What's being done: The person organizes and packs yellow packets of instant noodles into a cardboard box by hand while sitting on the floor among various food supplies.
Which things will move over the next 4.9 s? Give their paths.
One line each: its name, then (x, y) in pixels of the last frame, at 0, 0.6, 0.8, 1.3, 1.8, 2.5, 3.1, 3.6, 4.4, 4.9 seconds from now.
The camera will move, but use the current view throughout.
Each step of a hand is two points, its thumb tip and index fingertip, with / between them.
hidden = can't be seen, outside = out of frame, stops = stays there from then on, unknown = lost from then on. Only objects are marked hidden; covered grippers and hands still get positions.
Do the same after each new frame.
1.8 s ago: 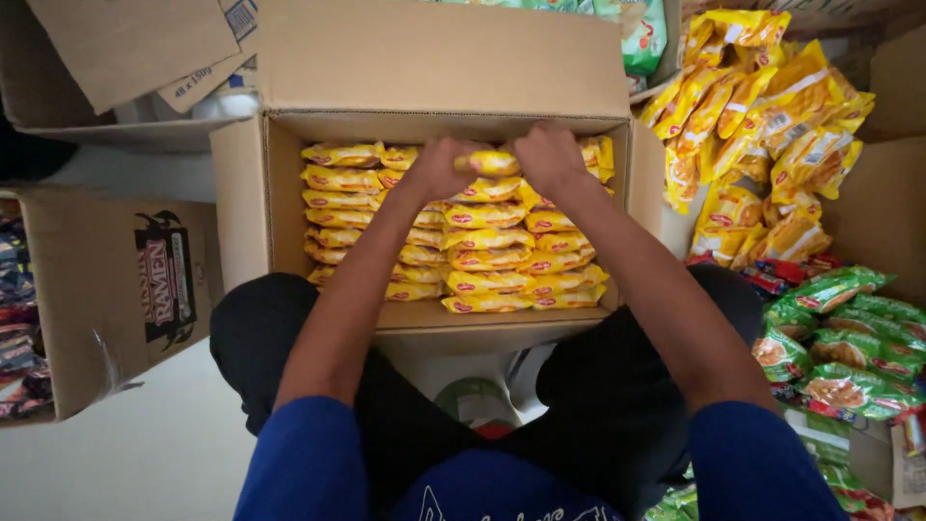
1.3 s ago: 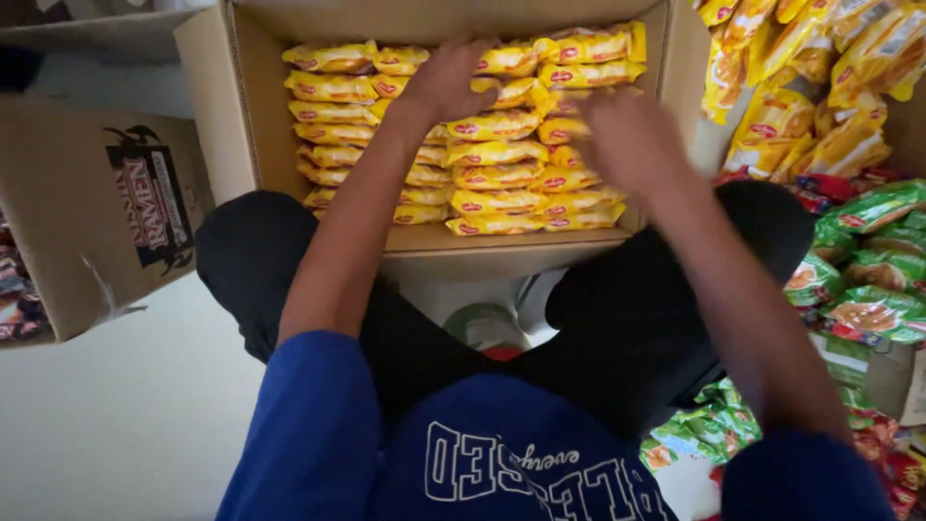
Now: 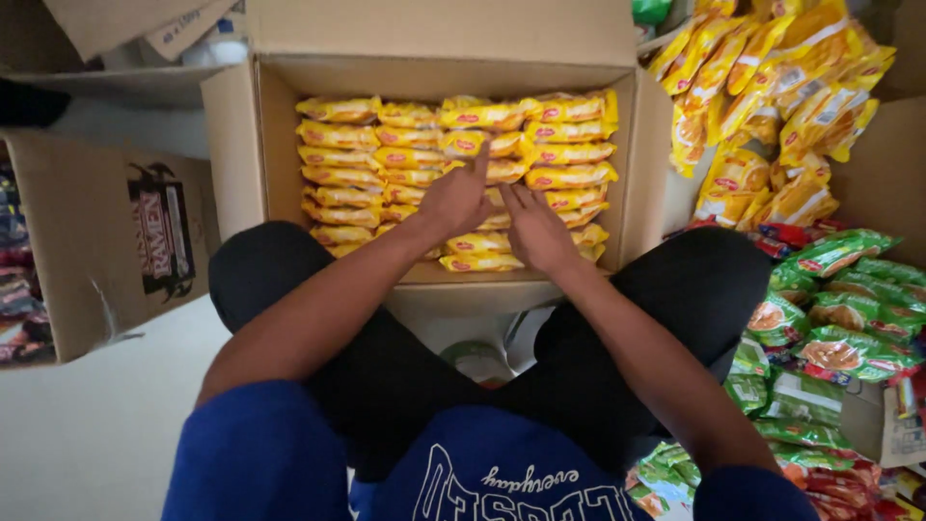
yellow instant noodle packet: hidden hidden hidden (772, 153) (734, 150) (778, 189) (579, 61) (480, 78) (481, 96) (483, 92)
left hand: (484, 202)/(480, 141) (511, 192)/(515, 170) (546, 206)/(555, 182) (777, 138)/(790, 117) (722, 168)/(731, 134) (761, 178)/(794, 155) (489, 107)/(489, 81) (504, 157)/(504, 111) (476, 102)/(456, 84) (470, 83)/(450, 87)
right hand: (516, 229)/(504, 183) (519, 232)/(517, 212) (596, 240)/(610, 194) (790, 158)/(810, 145) (765, 134)/(815, 123) (786, 203)/(815, 180) (614, 81)/(619, 36) (515, 93)/(505, 60) (515, 93)/(511, 80) (519, 109)/(509, 80)

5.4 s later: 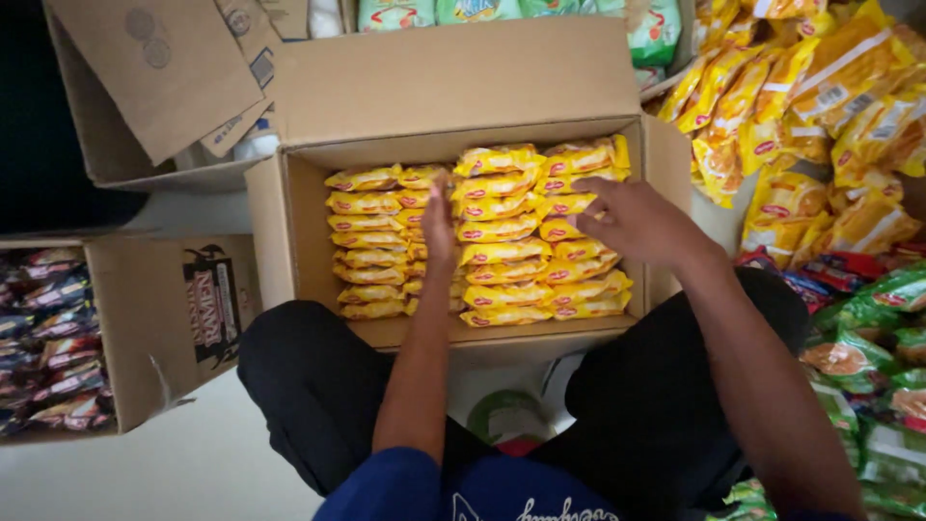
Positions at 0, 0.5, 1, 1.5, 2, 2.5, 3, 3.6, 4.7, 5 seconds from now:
yellow instant noodle packet: hidden hidden hidden hidden hidden (771, 194) (736, 187) (728, 239) (837, 264) (589, 261)
left hand: (435, 187)/(442, 170) (469, 195)/(467, 178) (580, 221)/(576, 174) (606, 227)/(589, 167) (633, 228)/(630, 174) (761, 220)/(752, 204) (719, 184)/(709, 159) (709, 218)/(682, 222) (766, 198)/(743, 166) (551, 225)/(547, 226)
right hand: (575, 218)/(575, 185) (601, 192)/(607, 150) (615, 178)/(627, 149) (634, 171)/(651, 136) (756, 263)/(769, 190) (756, 224)/(754, 219) (741, 208)/(739, 204) (753, 260)/(750, 241) (842, 297)/(879, 264) (612, 289)/(628, 260)

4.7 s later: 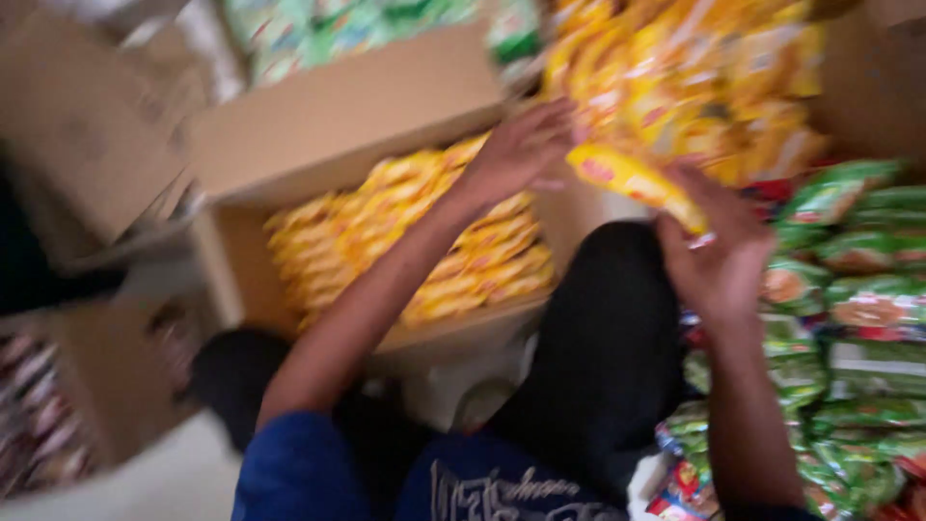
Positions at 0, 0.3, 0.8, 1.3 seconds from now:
yellow instant noodle packet: (637, 185) (424, 238) (339, 343) (367, 345)
left hand: (572, 141)/(567, 117) (368, 212)/(395, 215) (347, 336)/(345, 331) (364, 356)/(362, 336)
right hand: (663, 214)/(675, 176) (460, 259)/(464, 228) (365, 348)/(357, 327) (390, 344)/(389, 336)

